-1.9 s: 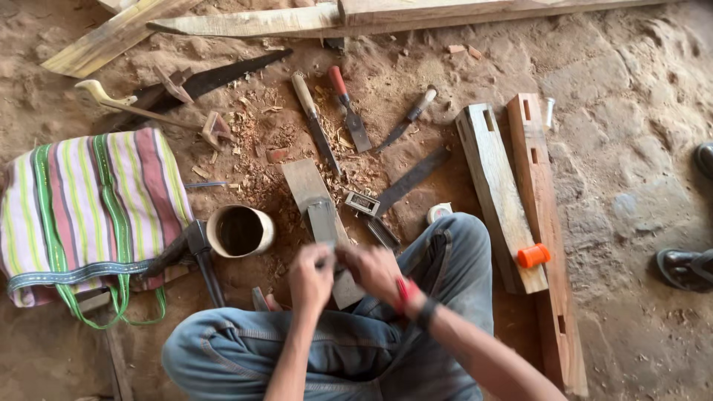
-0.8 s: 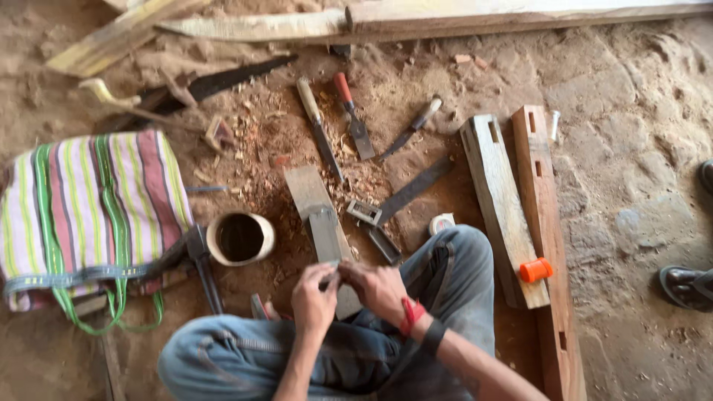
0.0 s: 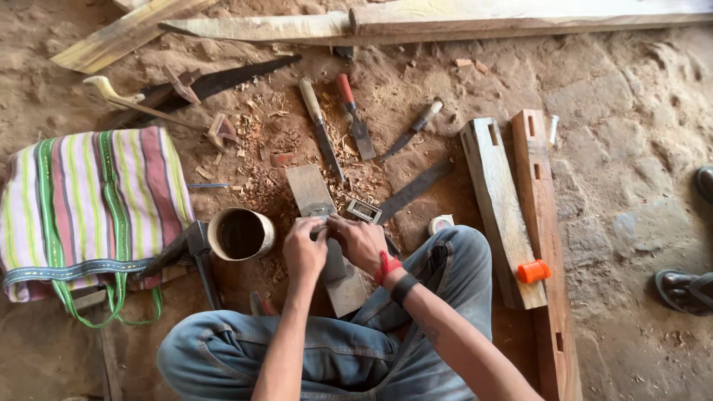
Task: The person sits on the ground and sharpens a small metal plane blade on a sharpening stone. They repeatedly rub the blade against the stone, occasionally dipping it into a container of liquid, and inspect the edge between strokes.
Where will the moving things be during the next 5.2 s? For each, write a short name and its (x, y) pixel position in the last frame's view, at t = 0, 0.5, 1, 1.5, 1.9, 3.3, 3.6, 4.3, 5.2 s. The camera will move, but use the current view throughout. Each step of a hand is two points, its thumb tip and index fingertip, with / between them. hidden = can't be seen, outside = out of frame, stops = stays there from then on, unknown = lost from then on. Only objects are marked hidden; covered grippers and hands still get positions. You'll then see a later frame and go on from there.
small metal plane blade in its holder: (324, 227) (331, 207) (331, 209) (331, 224) (340, 254) (330, 223) (320, 220) (319, 205) (313, 206)
left hand: (326, 229)/(323, 221) (332, 208)/(328, 201) (331, 209)/(327, 202) (331, 226)/(326, 221) (342, 255)/(337, 248) (329, 221)/(327, 216) (320, 220)/(317, 214) (320, 207)/(314, 201) (313, 206)/(311, 201)
right hand: (337, 233)/(330, 218) (342, 212)/(335, 199) (342, 215)/(338, 201) (341, 230)/(337, 215) (350, 259)/(344, 244) (343, 226)/(335, 214) (336, 224)/(326, 211) (329, 211)/(322, 197) (329, 208)/(318, 198)

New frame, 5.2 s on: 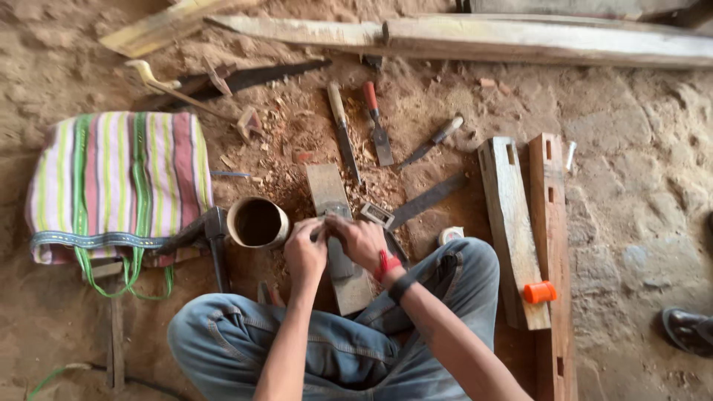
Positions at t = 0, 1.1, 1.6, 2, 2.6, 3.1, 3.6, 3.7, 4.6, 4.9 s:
small metal plane blade in its holder: (323, 228) (329, 221) (329, 217) (325, 227) (320, 216) (313, 219) (316, 224) (315, 227) (324, 228) (325, 260)
left hand: (324, 228)/(322, 223) (329, 222)/(324, 214) (328, 214)/(324, 208) (325, 227)/(321, 220) (320, 213)/(317, 207) (312, 220)/(308, 212) (316, 228)/(314, 219) (316, 228)/(314, 220) (314, 231)/(321, 218) (320, 262)/(322, 249)
right hand: (341, 232)/(330, 220) (339, 225)/(333, 212) (340, 220)/(332, 206) (339, 232)/(331, 219) (334, 220)/(328, 207) (327, 223)/(319, 211) (329, 229)/(322, 216) (331, 229)/(322, 216) (350, 234)/(339, 215) (335, 266)/(329, 261)

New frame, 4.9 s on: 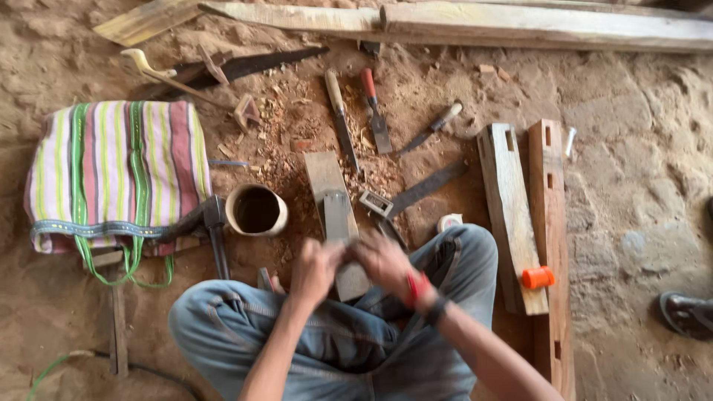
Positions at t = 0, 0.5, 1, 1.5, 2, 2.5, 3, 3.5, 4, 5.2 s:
small metal plane blade in its holder: (345, 252) (341, 239) (343, 226) (337, 222) (334, 210) (309, 216) (302, 212) (294, 216) (278, 221) (274, 258)
left hand: (340, 255)/(343, 242) (335, 246)/(343, 229) (337, 229)/(342, 212) (327, 227)/(335, 209) (325, 218)/(334, 200) (300, 228)/(308, 206) (298, 221)/(301, 201) (301, 218)/(300, 203) (271, 221)/(281, 200) (259, 261)/(275, 243)
right hand: (356, 258)/(350, 253) (353, 249)/(343, 241) (356, 236)/(345, 220) (357, 231)/(340, 210) (353, 224)/(339, 203) (324, 233)/(315, 212) (318, 227)/(309, 207) (307, 236)/(304, 229) (293, 219)/(296, 214) (297, 266)/(288, 242)

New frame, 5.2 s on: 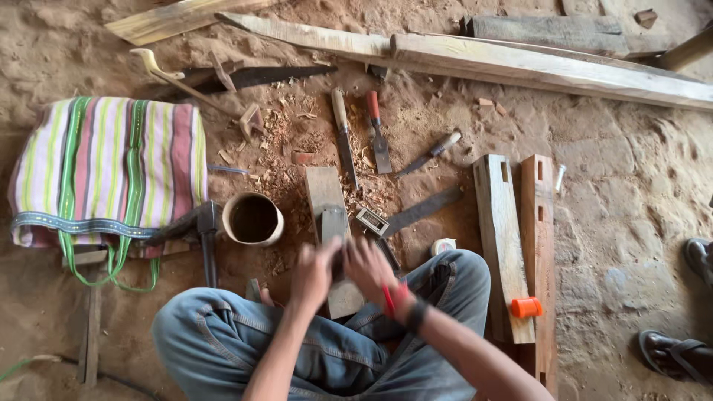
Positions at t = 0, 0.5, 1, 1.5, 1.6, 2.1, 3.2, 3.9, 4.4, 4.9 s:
small metal plane blade in its holder: (339, 256) (336, 240) (331, 214) (363, 246) (363, 248) (308, 257) (236, 214) (238, 210) (235, 205) (205, 202)
left hand: (327, 258)/(340, 243) (324, 242)/(338, 227) (322, 217)/(323, 200) (323, 272)/(307, 253) (320, 272)/(303, 252) (317, 281)/(302, 263) (230, 216)/(229, 211) (235, 219)/(228, 214) (236, 215)/(227, 208) (204, 206)/(201, 197)
right hand: (356, 264)/(351, 244) (352, 249)/(348, 230) (349, 220)/(348, 210) (373, 257)/(356, 232) (373, 259)/(355, 233) (318, 262)/(307, 255) (376, 243)/(368, 238) (375, 241)/(369, 235) (371, 240)/(367, 234) (368, 238)/(362, 234)

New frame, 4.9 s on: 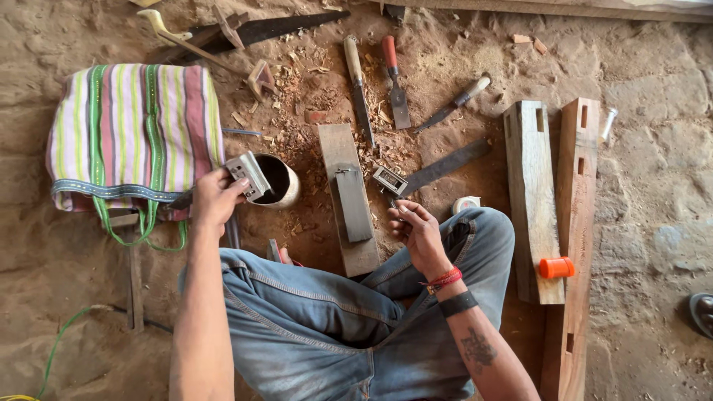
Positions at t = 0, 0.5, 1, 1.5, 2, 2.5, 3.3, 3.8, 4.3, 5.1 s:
small metal plane blade in its holder: (247, 176) (246, 171) (259, 170) (274, 176) (243, 166) (249, 173) (355, 189) (361, 195) (353, 222) (347, 221)
left hand: (247, 180)/(243, 171) (243, 179)/(241, 166) (257, 180)/(255, 162) (270, 186)/(270, 174) (243, 178)/(228, 159) (250, 180)/(237, 164) (342, 193)/(353, 181) (348, 195)/(363, 184) (343, 210)/(364, 204) (338, 216)/(364, 204)
right hand: (405, 208)/(400, 203) (406, 207)/(401, 203) (404, 207)/(399, 203) (405, 206)/(399, 202) (400, 205)/(394, 201) (397, 203)/(392, 199) (395, 206)/(391, 200) (394, 199)/(391, 189) (363, 198)/(364, 192) (387, 167)/(387, 179)

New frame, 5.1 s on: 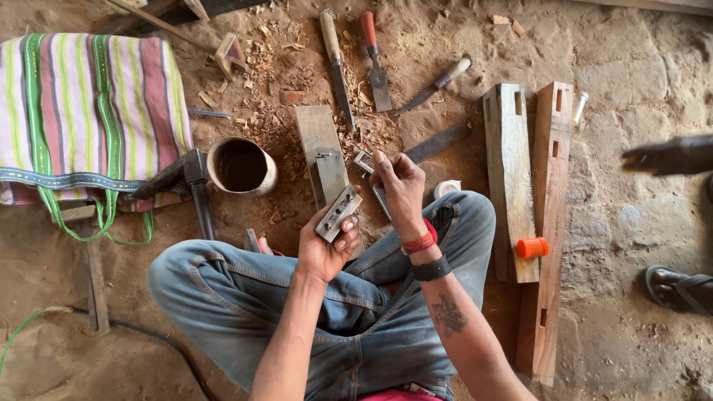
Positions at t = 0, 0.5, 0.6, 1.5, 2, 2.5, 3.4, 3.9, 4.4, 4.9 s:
small metal plane blade in its holder: (338, 214) (330, 214) (327, 217) (327, 186) (319, 185) (313, 191) (322, 196) (325, 193) (322, 188) (311, 185)
left hand: (329, 208)/(354, 196) (320, 200)/(333, 203) (320, 197)/(330, 206) (321, 194)/(308, 172) (315, 193)/(301, 167) (308, 197)/(294, 171) (323, 207)/(313, 176) (332, 208)/(321, 176) (321, 200)/(310, 171) (303, 189)/(292, 163)
right hand: (376, 158)/(376, 170) (264, 151)/(264, 137) (256, 155)/(237, 135) (289, 144)/(290, 130) (338, 194)/(341, 184) (337, 196)/(343, 191) (331, 198)/(336, 180) (335, 188)/(333, 179) (330, 198)/(331, 176) (332, 210)/(328, 185)

